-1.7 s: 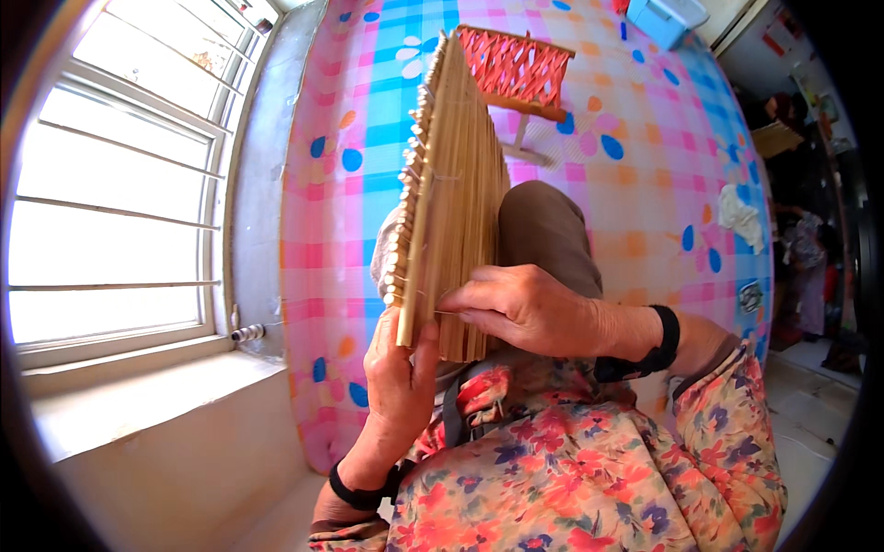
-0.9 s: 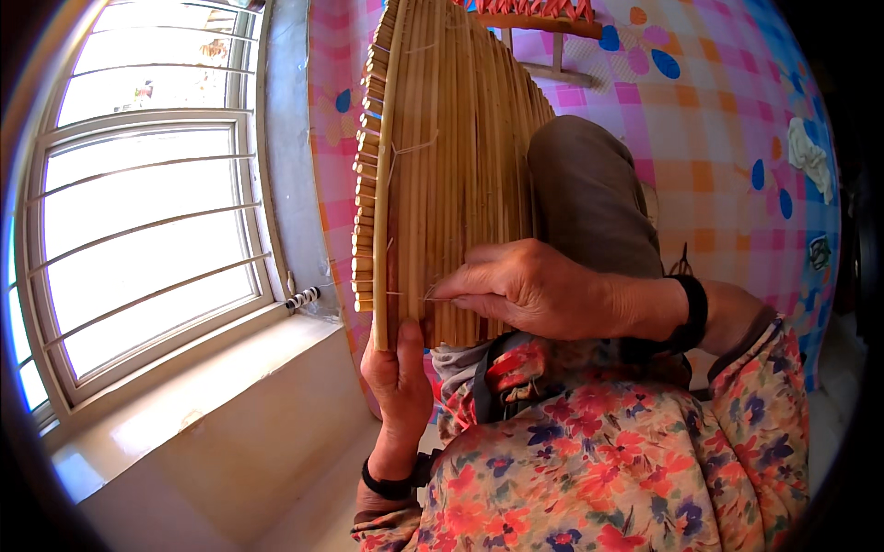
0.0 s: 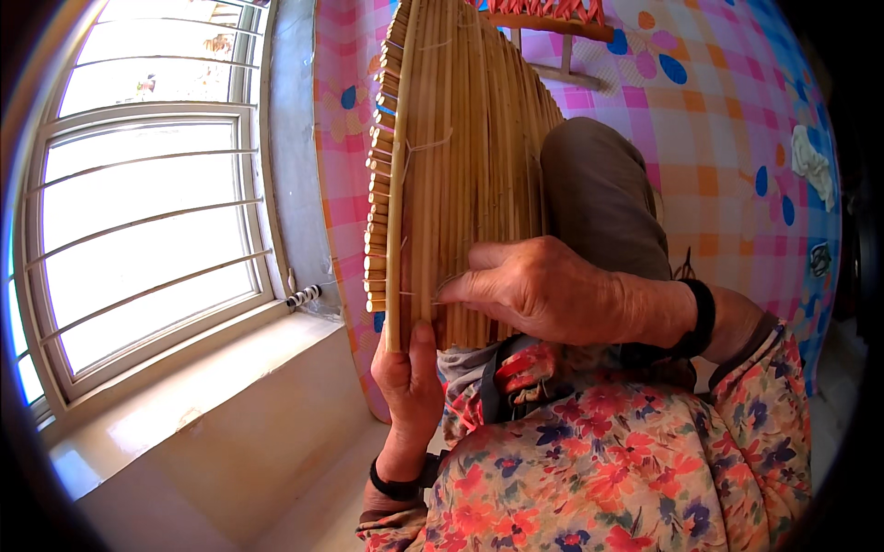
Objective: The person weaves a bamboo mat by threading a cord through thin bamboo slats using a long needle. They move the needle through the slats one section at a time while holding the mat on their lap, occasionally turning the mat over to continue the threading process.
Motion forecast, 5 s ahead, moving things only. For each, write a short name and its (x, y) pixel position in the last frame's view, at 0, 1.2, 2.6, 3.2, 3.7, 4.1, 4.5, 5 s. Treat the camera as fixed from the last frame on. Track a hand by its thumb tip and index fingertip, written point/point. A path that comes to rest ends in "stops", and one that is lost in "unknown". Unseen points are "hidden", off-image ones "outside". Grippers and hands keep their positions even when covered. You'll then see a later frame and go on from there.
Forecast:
bamboo slat mat: (461, 172) (578, 163) (585, 167) (578, 167) (585, 166) (584, 165) (582, 166) (582, 159)
long metal needle: (437, 299) hidden hidden hidden hidden hidden hidden (663, 229)
white cord: (417, 297) (626, 259) stops
left hand: (416, 322)/(424, 303) (623, 331)/(593, 255) (616, 324)/(596, 259) (598, 303)/(591, 266) (609, 320)/(590, 255) (608, 324)/(590, 251) (597, 302)/(593, 262) (609, 296)/(604, 258)
right hand: (483, 304)/(453, 299) (673, 295)/(661, 280) (683, 310)/(670, 289) (676, 313)/(656, 287) (671, 302)/(648, 275) (668, 301)/(647, 272) (658, 291)/(644, 268) (653, 233)/(637, 216)

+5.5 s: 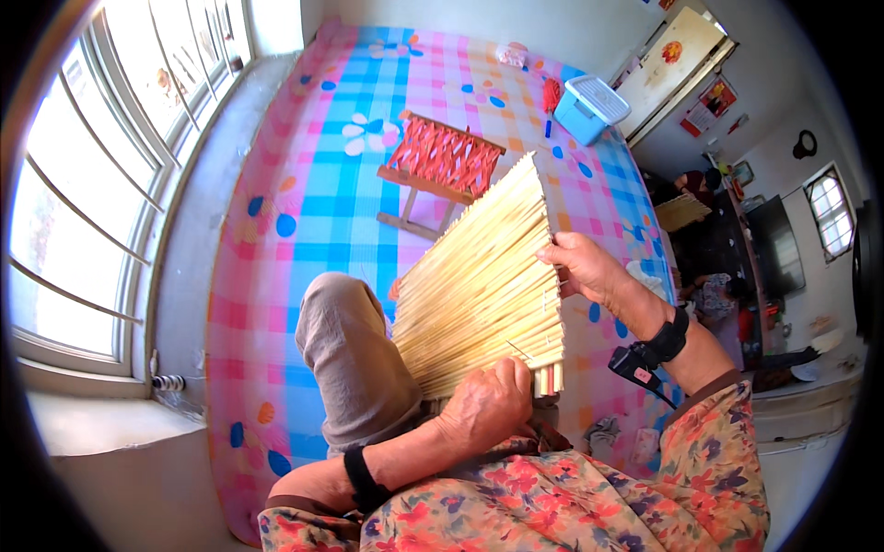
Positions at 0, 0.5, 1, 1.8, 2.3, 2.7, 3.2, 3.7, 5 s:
bamboo slat mat: (483, 290) (509, 257) (489, 250) (442, 250) (437, 243) (436, 240) (432, 238) (423, 237) (426, 244)
long metal needle: (518, 349) (518, 349) (518, 349) (413, 338) (403, 347) (462, 254) (430, 277) (430, 306) (417, 344)
white cord: (507, 353) (507, 353) (507, 353) (507, 353) (471, 323) (441, 298) (437, 322) (432, 339) (415, 347)
left hand: (515, 396)/(501, 384) (532, 392)/(543, 359) (422, 328)/(435, 290) (409, 364)/(419, 363) (407, 353)/(415, 346) (405, 352)/(407, 345) (402, 347)/(402, 336) (409, 346)/(408, 347) (405, 360)/(411, 351)
right hand: (535, 248)/(529, 252) (629, 252)/(606, 225) (554, 308)/(542, 290) (433, 339)/(433, 334) (416, 340)/(416, 336) (483, 252)/(471, 261) (440, 278)/(441, 286) (441, 303)/(426, 312) (426, 337)/(417, 332)

